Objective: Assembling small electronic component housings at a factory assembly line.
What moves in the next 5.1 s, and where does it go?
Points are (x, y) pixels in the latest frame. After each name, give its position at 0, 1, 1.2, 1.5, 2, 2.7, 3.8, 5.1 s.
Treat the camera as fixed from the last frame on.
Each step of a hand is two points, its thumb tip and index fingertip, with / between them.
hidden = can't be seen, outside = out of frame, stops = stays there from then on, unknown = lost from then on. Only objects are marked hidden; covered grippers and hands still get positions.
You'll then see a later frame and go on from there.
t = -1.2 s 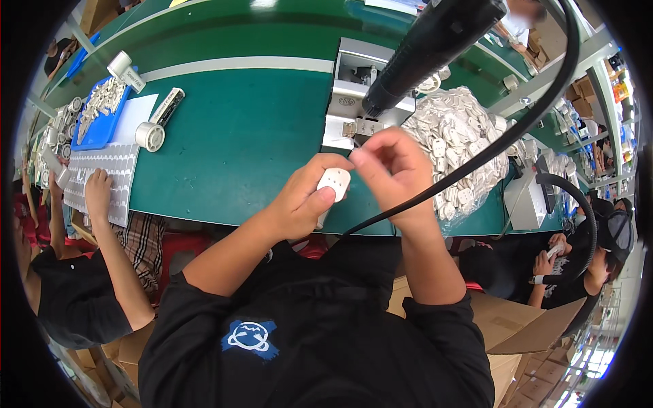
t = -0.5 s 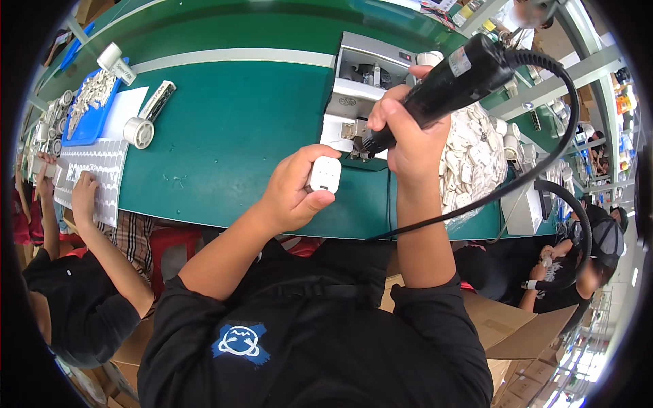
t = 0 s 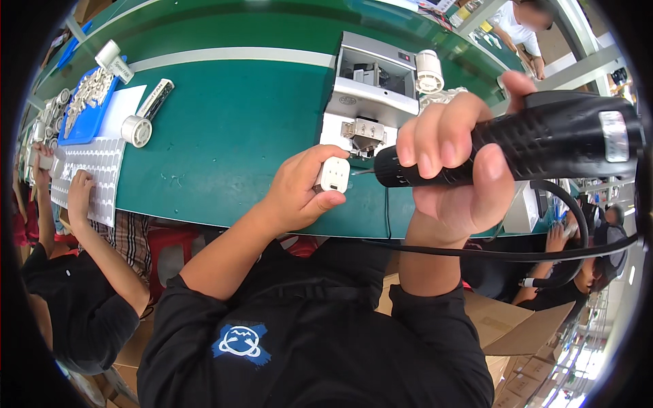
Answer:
black electric screwdriver: (515, 141) (440, 101) (433, 106) (494, 111) (476, 85) (480, 122) (289, 71) (289, 71)
white handheld fan housing: (332, 176) (320, 182) (317, 183) (323, 184) (318, 184) (174, 119) stops
white handheld fan housing: hidden (422, 54) (422, 54) (422, 54) (422, 54) (422, 54) (390, 42) (292, 198)
right hand: (489, 159)/(501, 62) (388, 112)/(410, 81) (385, 124)/(407, 87) (458, 121)/(475, 47) (427, 105)/(441, 33) (448, 154)/(454, 100) (400, 185)/(403, 179) (424, 178)/(418, 167)

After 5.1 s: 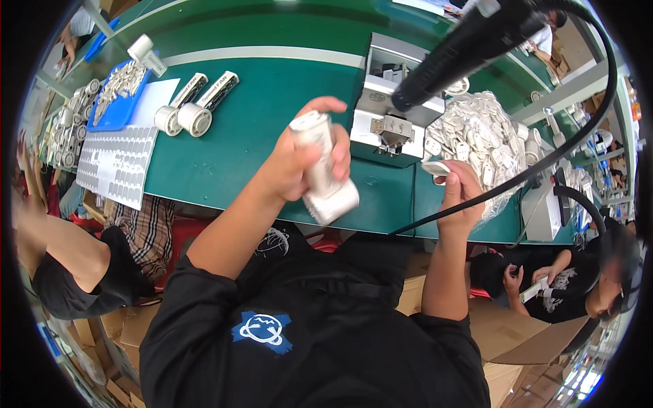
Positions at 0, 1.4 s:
white handheld fan housing: (323, 168) (331, 181)
small white end cap: (436, 168) (339, 174)
left hand: (327, 133)/(341, 108) (348, 205)/(347, 157)
right hand: (450, 174)/(445, 164) (429, 163)/(487, 119)

